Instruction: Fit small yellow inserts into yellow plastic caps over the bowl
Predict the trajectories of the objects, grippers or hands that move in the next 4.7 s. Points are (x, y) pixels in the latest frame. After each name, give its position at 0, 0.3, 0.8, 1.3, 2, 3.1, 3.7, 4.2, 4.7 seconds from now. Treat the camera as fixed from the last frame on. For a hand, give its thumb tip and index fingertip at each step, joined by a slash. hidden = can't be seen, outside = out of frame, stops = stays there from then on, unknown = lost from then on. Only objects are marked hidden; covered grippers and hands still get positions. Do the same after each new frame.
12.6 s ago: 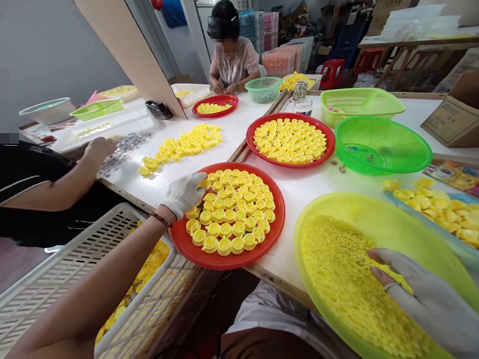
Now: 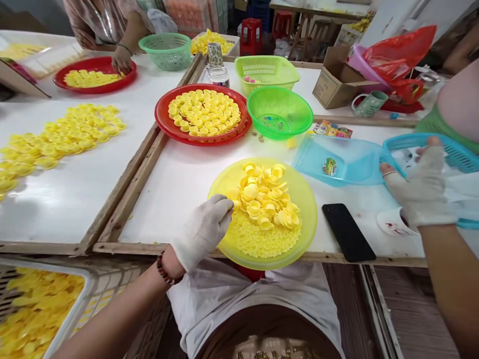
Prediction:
yellow plastic cap: hidden hidden hidden hidden hidden (262, 217) (255, 211) (165, 222) (73, 233)
left hand: (230, 209)/(234, 209) (240, 214)/(240, 218) (235, 204)/(237, 208) (240, 213)/(238, 210) (241, 208)/(244, 209) (264, 207)/(260, 216) (252, 205)/(248, 210) unknown
right hand: (371, 165)/(396, 142) (268, 225)/(263, 229) (262, 220)/(258, 222) (255, 235)/(239, 231) unknown

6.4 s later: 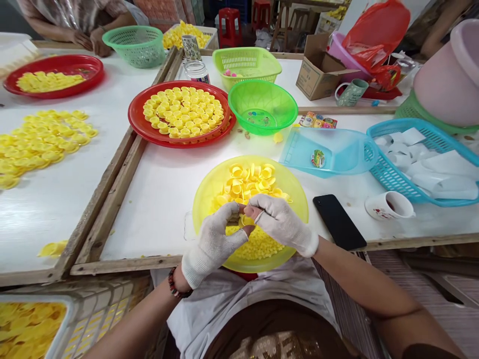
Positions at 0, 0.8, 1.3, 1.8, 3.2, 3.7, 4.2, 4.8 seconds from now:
yellow plastic cap: (246, 219) (54, 245) stops
yellow plastic cap: hidden hidden hidden hidden (245, 215) (86, 188) (63, 231) (63, 231)
left hand: (248, 226)/(246, 213) (48, 236)/(44, 236) (204, 191)/(209, 192) (241, 189)/(235, 191) (239, 216)/(237, 213) (88, 183)/(90, 187) unknown
right hand: (246, 210)/(255, 219) (245, 236)/(240, 237) (232, 242)/(242, 248) (246, 209)/(253, 219) (259, 191)/(264, 205) (250, 243)/(250, 246) (242, 241)/(237, 246) (246, 202)/(255, 214)

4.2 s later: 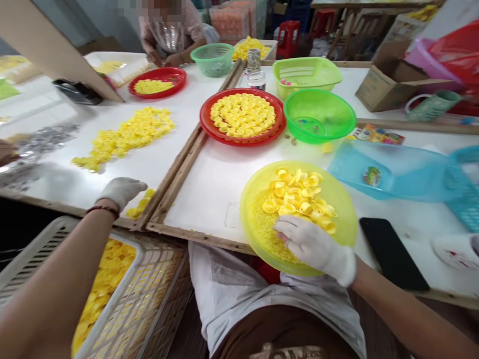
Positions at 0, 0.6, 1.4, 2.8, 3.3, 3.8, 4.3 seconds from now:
yellow plastic cap: hidden hidden (287, 218) (158, 182) stops
yellow plastic cap: hidden hidden hidden hidden hidden (290, 208) (295, 218)
right hand: (282, 236)/(276, 241) (296, 201)/(301, 215) (318, 184)/(314, 202) (284, 236)/(283, 239) (277, 235)/(291, 244) (325, 175)/(314, 195) (330, 174)/(316, 194)

